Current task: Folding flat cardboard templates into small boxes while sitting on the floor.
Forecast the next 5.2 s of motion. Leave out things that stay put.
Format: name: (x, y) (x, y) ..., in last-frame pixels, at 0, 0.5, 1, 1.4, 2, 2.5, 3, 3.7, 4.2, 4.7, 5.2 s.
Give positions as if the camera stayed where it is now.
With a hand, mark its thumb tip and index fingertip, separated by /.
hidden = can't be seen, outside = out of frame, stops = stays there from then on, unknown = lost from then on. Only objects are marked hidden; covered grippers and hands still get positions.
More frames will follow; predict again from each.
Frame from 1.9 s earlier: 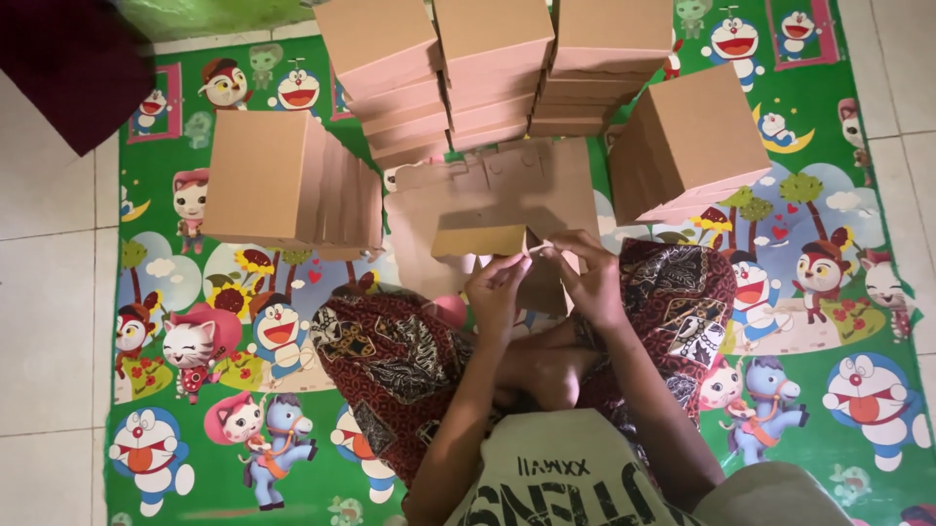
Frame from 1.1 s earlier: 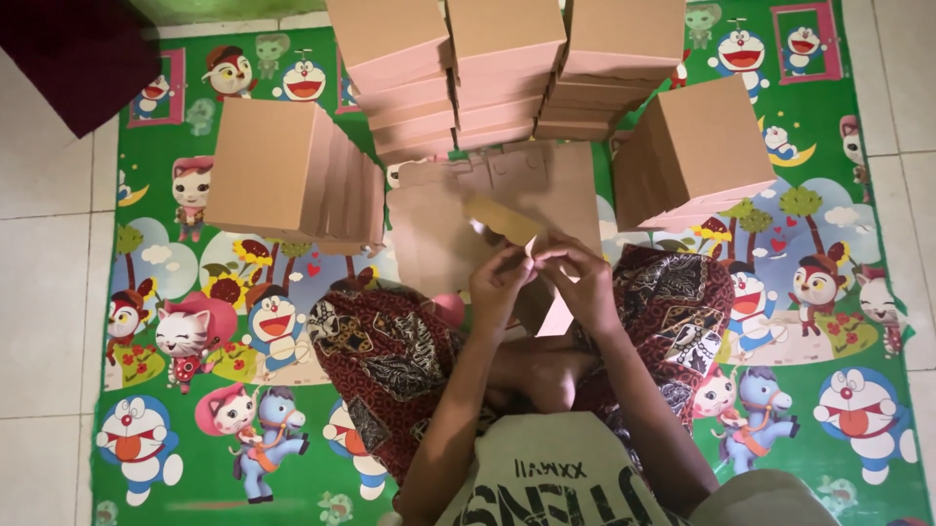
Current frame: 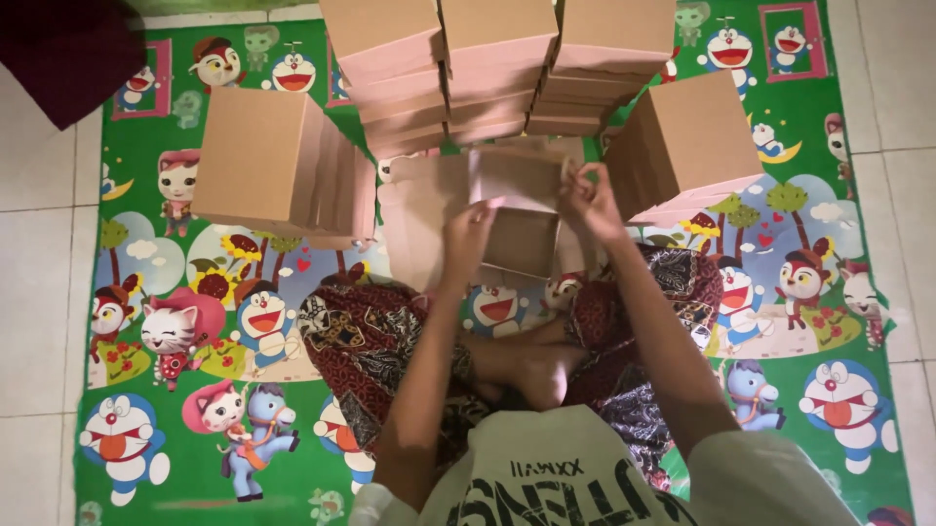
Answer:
small brown cardboard box: (516, 213) (516, 204) (513, 218) (506, 221) (506, 224) (508, 244) (512, 246) (515, 258) (511, 257) stops
left hand: (493, 208)/(495, 202) (490, 235)/(474, 240) (477, 249)/(473, 247) (473, 270)/(471, 264) (466, 202)/(459, 190) (465, 244)/(466, 212) (460, 253)/(469, 222) (471, 264)/(472, 251) (476, 274)/(472, 276) (485, 275)/(468, 246) (485, 274)/(464, 256)
right hand: (557, 198)/(575, 176) (544, 240)/(549, 237) (543, 238)/(554, 240) (548, 269)/(554, 258) (544, 217)/(551, 200) (565, 228)/(553, 210) (598, 210)/(580, 205) (558, 255)/(558, 238) (547, 267)/(551, 250) (546, 272)/(548, 258) (543, 268)/(545, 257)

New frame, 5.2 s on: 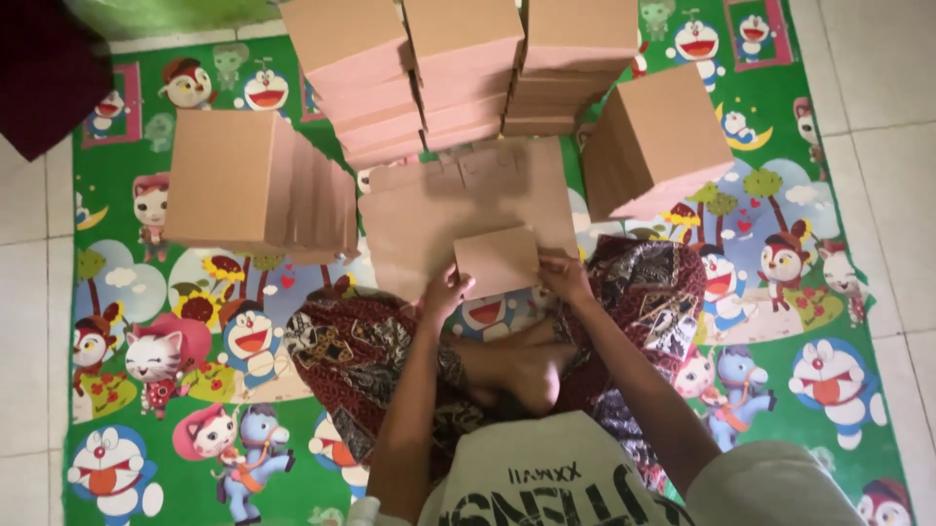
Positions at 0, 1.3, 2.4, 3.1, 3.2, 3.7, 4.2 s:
small brown cardboard box: (497, 263) outside (342, 2) stops
flat die-cut cardboard template: (468, 219) (468, 219) (478, 228) (461, 224) (453, 217) (446, 210) (462, 218)
left hand: (477, 277)/(455, 260) outside (454, 219)/(453, 174) (504, 296)/(466, 251) (490, 291)/(468, 252) (494, 286)/(473, 245) (506, 292)/(479, 249)
right hand: (535, 268)/(536, 257) (515, 288)/(509, 274) (535, 263)/(536, 250) (547, 220)/(562, 209) (547, 221)/(545, 213) (515, 207)/(507, 180) (528, 237)/(529, 228)

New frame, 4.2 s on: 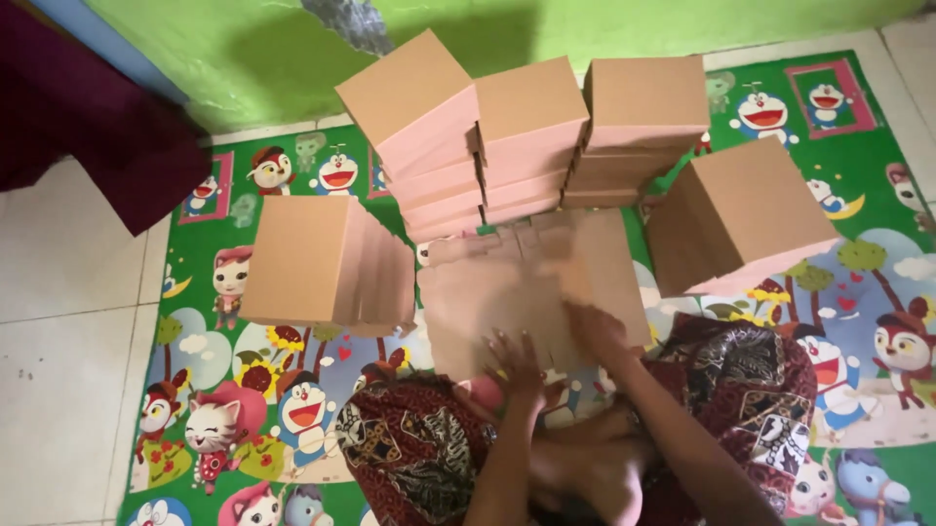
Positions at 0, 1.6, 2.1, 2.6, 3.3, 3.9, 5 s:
flat die-cut cardboard template: (509, 310) (512, 303) (513, 315) (507, 323) (487, 303) (491, 301) (511, 313)
left hand: (551, 380)/(521, 332) (533, 403)/(533, 348) (531, 391)/(520, 344) (523, 396)/(521, 341) (506, 349)/(513, 334) (464, 352)/(433, 319) (471, 315)/(452, 276)
right hand: (572, 318)/(572, 309) (521, 336)/(523, 319) (551, 387)/(539, 363) (527, 266)/(524, 248) (498, 282)/(488, 266) (511, 285)/(523, 277) (562, 305)/(569, 280)

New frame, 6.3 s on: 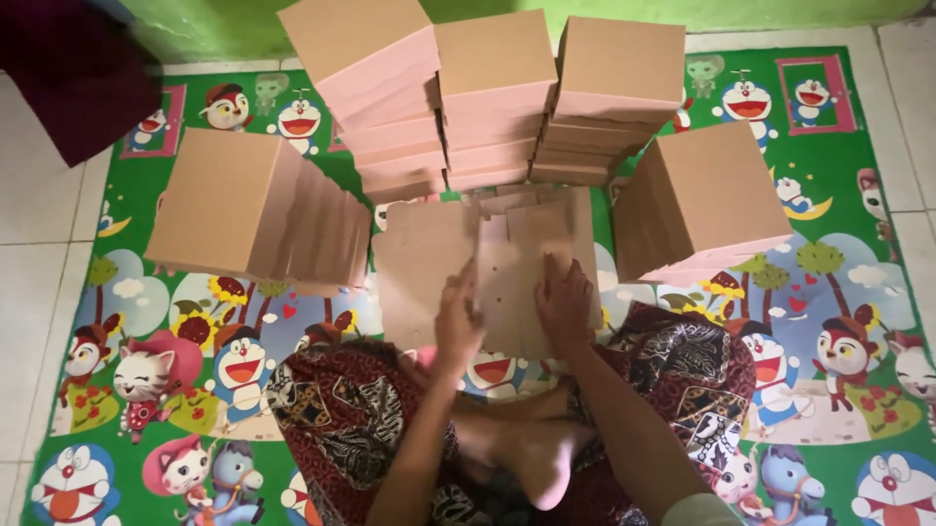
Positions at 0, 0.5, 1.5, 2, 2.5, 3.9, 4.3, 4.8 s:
flat die-cut cardboard template: (506, 283) (523, 273) (515, 287) (506, 284) (500, 284) stops
left hand: (477, 310)/(475, 262) (535, 309)/(519, 260) (529, 389)/(503, 344) (497, 337)/(488, 309) (466, 324)/(465, 329) (533, 331)/(529, 297) (529, 347)/(513, 304) (521, 345)/(506, 306)
right hand: (539, 282)/(548, 254) (537, 284)/(539, 261) (543, 279)/(539, 268) (517, 311)/(542, 269) (592, 317)/(591, 286) (546, 334)/(536, 309) (527, 342)/(519, 305) (520, 345)/(512, 309)

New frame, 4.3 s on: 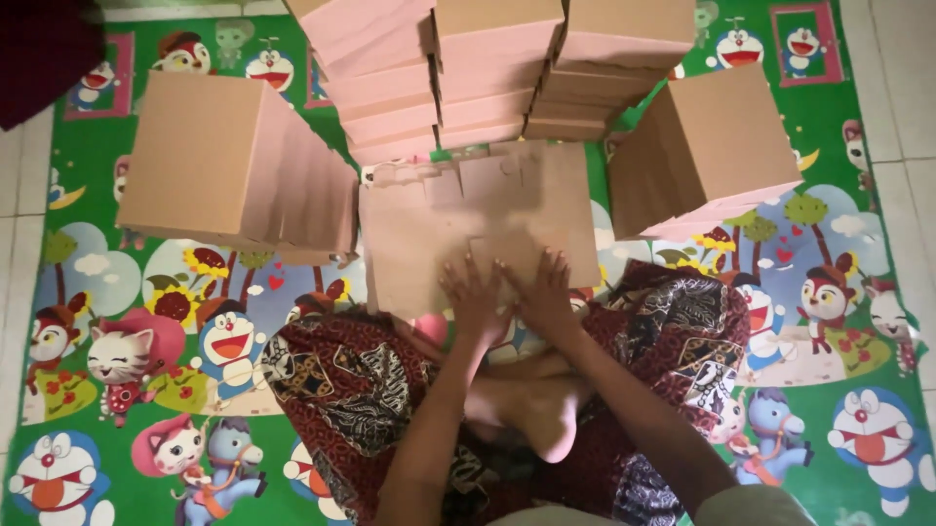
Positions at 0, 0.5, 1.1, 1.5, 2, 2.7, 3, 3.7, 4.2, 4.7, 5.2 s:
left hand: (516, 304)/(499, 261) (508, 303)/(492, 263) (409, 297)/(421, 255) (393, 300)/(408, 277) (394, 300)/(393, 277) (388, 267)/(388, 273) (400, 286)/(404, 283) (397, 281)/(400, 284) (470, 205)/(464, 184) (503, 193)/(493, 149) (492, 216)/(502, 198)
right hand: (514, 299)/(505, 262) (507, 303)/(498, 267) (512, 290)/(511, 267) (450, 304)/(441, 283) (448, 289)/(445, 275) (437, 277)/(433, 272) (429, 300)/(422, 289) (447, 292)/(445, 286) (557, 206)/(556, 181) (565, 191)/(555, 149) (563, 225)/(558, 180)

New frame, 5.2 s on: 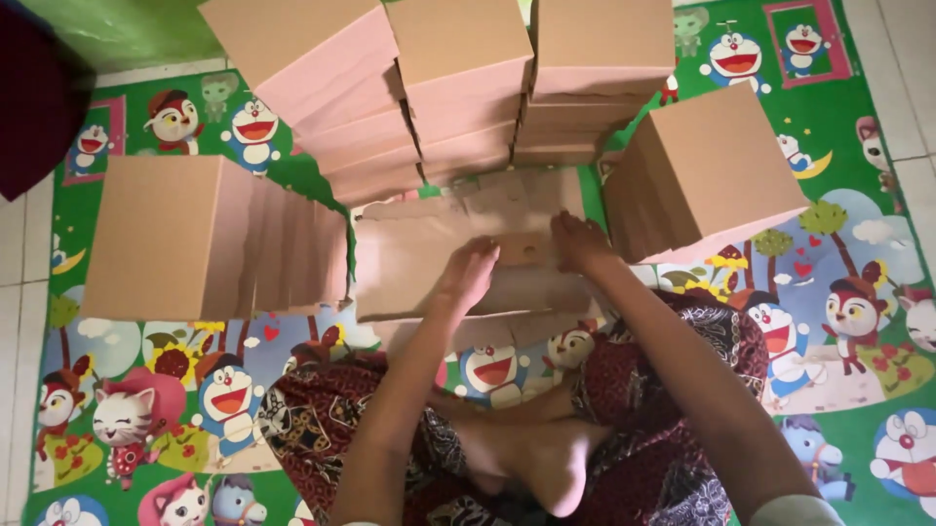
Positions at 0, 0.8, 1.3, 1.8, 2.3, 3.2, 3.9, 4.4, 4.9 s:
left hand: (487, 265)/(496, 246) (520, 296)/(516, 253) (511, 291)/(508, 248) (497, 291)/(491, 257) (440, 258)/(450, 214) (460, 307)/(456, 261) (450, 309)/(452, 260) (459, 292)/(428, 246) (454, 281)/(435, 242)
right hand: (563, 264)/(555, 218) (553, 260)/(544, 246) (553, 283)/(542, 241) (513, 291)/(507, 247) (524, 297)/(487, 252) (511, 304)/(479, 249) (511, 295)/(471, 244) (504, 300)/(481, 245) (501, 291)/(488, 257)

